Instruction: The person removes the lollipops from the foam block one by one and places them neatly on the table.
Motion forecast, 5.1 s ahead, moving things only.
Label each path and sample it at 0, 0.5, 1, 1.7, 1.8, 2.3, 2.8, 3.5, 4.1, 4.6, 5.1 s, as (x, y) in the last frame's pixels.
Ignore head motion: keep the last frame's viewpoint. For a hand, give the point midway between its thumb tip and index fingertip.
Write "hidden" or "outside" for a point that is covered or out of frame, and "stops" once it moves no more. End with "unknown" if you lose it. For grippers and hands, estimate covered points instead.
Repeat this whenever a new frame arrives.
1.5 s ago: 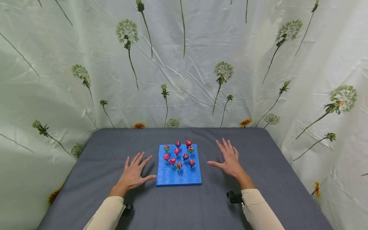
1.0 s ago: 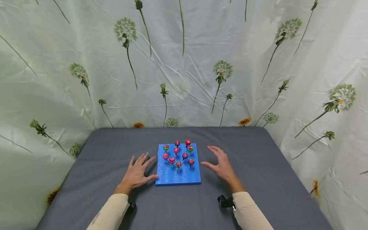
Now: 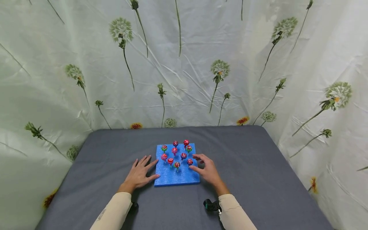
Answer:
purple-wrapped lollipop: (190, 162) (190, 162) (190, 162) (190, 162) (190, 163) (189, 163) (189, 162) (192, 155) (196, 154) (201, 154) (207, 154)
right hand: (190, 162) (186, 163) (186, 163) (186, 163) (186, 163) (185, 163) (185, 163) (188, 156) (193, 155) (199, 154) (205, 153)

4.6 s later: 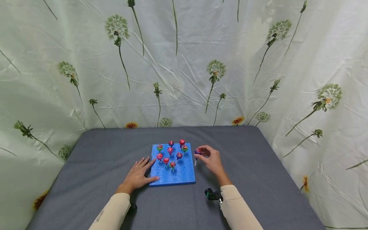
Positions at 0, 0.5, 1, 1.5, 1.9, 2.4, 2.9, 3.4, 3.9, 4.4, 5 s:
purple-wrapped lollipop: (197, 153) (203, 153) (204, 157) stops
right hand: (195, 153) (201, 153) (203, 157) (201, 158) (201, 158) (201, 156) (199, 157) (190, 160) (179, 164) (171, 167) (169, 166)

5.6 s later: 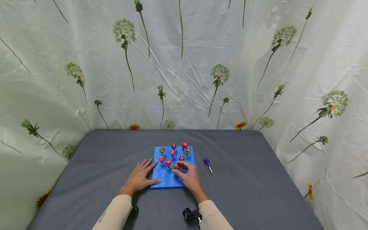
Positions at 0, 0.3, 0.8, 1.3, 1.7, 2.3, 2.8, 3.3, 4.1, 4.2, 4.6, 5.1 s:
green-wrapped lollipop: (175, 167) (177, 164) (186, 159) (199, 157) (208, 155) (216, 156) (215, 159) stops
right hand: (172, 167) (174, 165) (183, 159) (197, 157) (207, 155) (214, 155) (212, 158) (211, 159) (214, 156) (214, 155) (208, 154) (199, 156)

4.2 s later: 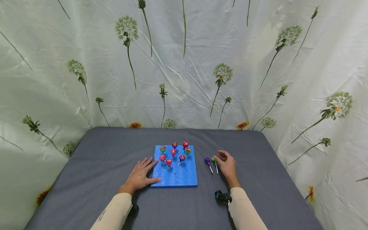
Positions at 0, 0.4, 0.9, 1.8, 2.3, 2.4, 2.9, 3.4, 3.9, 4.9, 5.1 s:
purple-wrapped lollipop: (182, 158) (182, 158) (182, 158) (182, 158) (182, 158) (182, 158) (181, 158) (183, 156) (187, 153) (210, 151) (214, 152)
right hand: (215, 155) (209, 154) (200, 156) (183, 159) (178, 160) (179, 160) (178, 159) (179, 157) (184, 154) (209, 152) (213, 152)

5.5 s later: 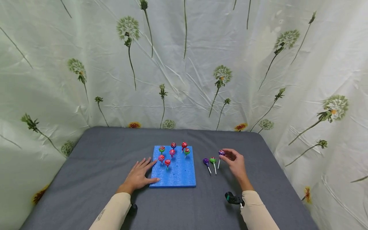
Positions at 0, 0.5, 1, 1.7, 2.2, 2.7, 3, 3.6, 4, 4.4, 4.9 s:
right hand: (220, 154) (224, 157) (221, 159) (221, 160) (223, 157) (215, 157) (206, 155) (194, 153) (188, 152) (185, 152) (184, 151)

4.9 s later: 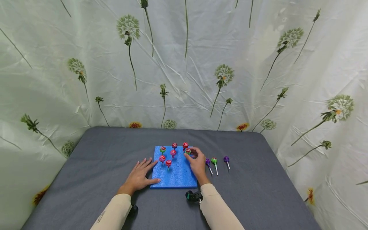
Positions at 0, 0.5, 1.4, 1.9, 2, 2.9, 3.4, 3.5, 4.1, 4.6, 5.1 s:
green-wrapped lollipop: (188, 151) (189, 150) (205, 151) (216, 153) (218, 155) (222, 161) (220, 160) (220, 160) (219, 161) hidden hidden
right hand: (185, 152) (186, 150) (201, 150) (214, 153) (216, 154) (219, 160) (218, 161) (218, 161) (219, 159) (213, 157) (202, 155)

